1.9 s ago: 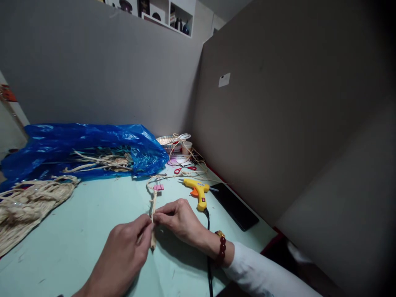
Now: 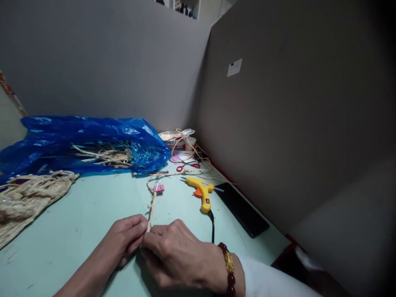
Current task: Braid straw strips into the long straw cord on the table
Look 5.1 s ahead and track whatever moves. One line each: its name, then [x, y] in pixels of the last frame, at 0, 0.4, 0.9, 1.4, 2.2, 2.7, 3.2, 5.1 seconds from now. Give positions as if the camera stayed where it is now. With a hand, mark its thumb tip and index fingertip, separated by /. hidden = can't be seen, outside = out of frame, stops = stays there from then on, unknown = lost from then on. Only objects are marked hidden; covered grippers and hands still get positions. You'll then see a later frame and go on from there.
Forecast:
braided straw cord: [152, 209] [152, 207] [148, 200] [142, 195] [152, 178] [143, 167] [156, 171] [156, 170]
pink binder clip: [159, 188] [159, 188] [155, 185] [155, 183] [159, 178] [159, 181] [158, 182] hidden
left hand: [155, 223]/[143, 237] [154, 225]/[145, 239] [135, 216]/[134, 231] [129, 210]/[126, 221] [142, 189]/[142, 196] [131, 182]/[132, 190] [146, 186]/[151, 186] [153, 189]/[151, 197]
right hand: [148, 258]/[143, 255] [158, 203]/[158, 212] [159, 180]/[158, 185] [155, 181]/[157, 185] [157, 177]/[159, 179] [157, 177]/[159, 180] [152, 176]/[158, 180] unknown

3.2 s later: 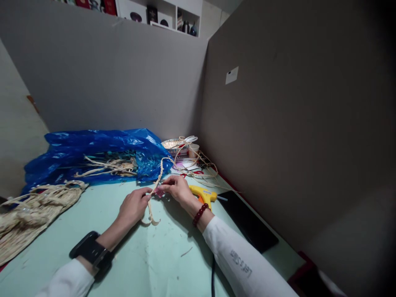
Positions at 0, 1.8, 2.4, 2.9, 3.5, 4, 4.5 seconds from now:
braided straw cord: [158, 180] [158, 179] [152, 183] [151, 185] [152, 188] stops
left hand: [149, 195]/[154, 195] [155, 198]/[153, 206] [155, 207]/[150, 214] [159, 207]/[156, 211] [155, 212]/[151, 221] [151, 211]/[154, 222] [150, 229]/[159, 227]

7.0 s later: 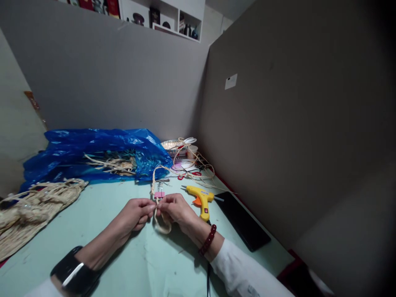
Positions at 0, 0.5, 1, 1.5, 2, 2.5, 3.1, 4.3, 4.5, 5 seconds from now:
left hand: [162, 207]/[157, 212] [162, 209]/[159, 215] [158, 209]/[154, 210] [161, 206]/[153, 214] [159, 209]/[151, 216] [158, 207]/[153, 214] [157, 211]/[152, 222] [163, 207]/[157, 213] [162, 210]/[157, 213] [158, 209]/[153, 216]
right hand: [159, 208]/[158, 212] [161, 210]/[159, 215] [158, 207]/[162, 214] [161, 210]/[161, 217] [158, 217]/[156, 217] [158, 201]/[163, 214] [161, 208]/[163, 217] [157, 211]/[149, 216] [156, 212]/[150, 220] [162, 214]/[159, 223]

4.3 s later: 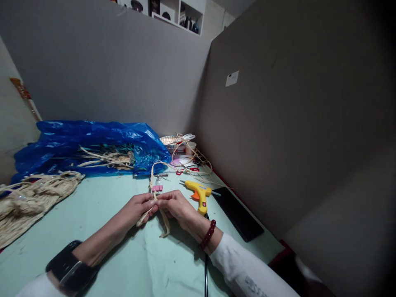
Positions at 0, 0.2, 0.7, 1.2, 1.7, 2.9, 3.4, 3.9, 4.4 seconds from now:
left hand: [162, 200]/[156, 206] [161, 203]/[156, 206] [157, 202]/[152, 209] [153, 206]/[150, 210] [159, 205]/[156, 208] [157, 217]/[161, 224] [156, 199]/[154, 207] [159, 204]/[157, 207] [156, 206]/[151, 211]
right hand: [156, 204]/[148, 208] [155, 205]/[149, 213] [161, 207]/[158, 216] [152, 223]/[150, 220] [157, 205]/[155, 211] [155, 207]/[156, 212] [158, 204]/[156, 209] [158, 208]/[152, 216] [161, 208]/[158, 217]

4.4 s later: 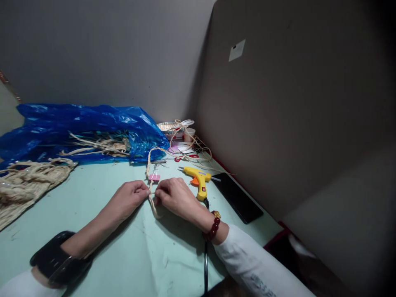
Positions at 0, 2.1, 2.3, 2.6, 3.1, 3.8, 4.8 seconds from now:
left hand: [154, 191]/[149, 196] [147, 209]/[158, 211] [159, 202]/[158, 204] [157, 191]/[155, 189] [153, 194]/[149, 201] [154, 193]/[144, 200] [157, 191]/[153, 200]

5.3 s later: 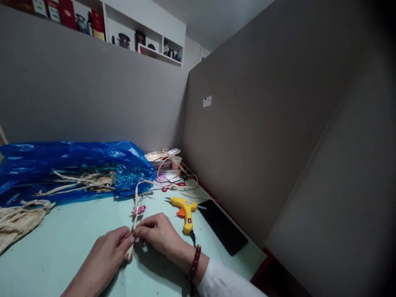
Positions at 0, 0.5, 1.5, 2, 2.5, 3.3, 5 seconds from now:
left hand: [137, 236]/[129, 250] [138, 237]/[136, 252] [143, 225]/[138, 237] [140, 235]/[136, 237] [140, 231]/[134, 239] [134, 234]/[131, 241] unknown
right hand: [137, 233]/[133, 240] [142, 230]/[137, 235] [131, 230]/[137, 235] [137, 233]/[137, 237] [141, 236]/[141, 244] [147, 236]/[141, 244] [65, 193]/[71, 189]

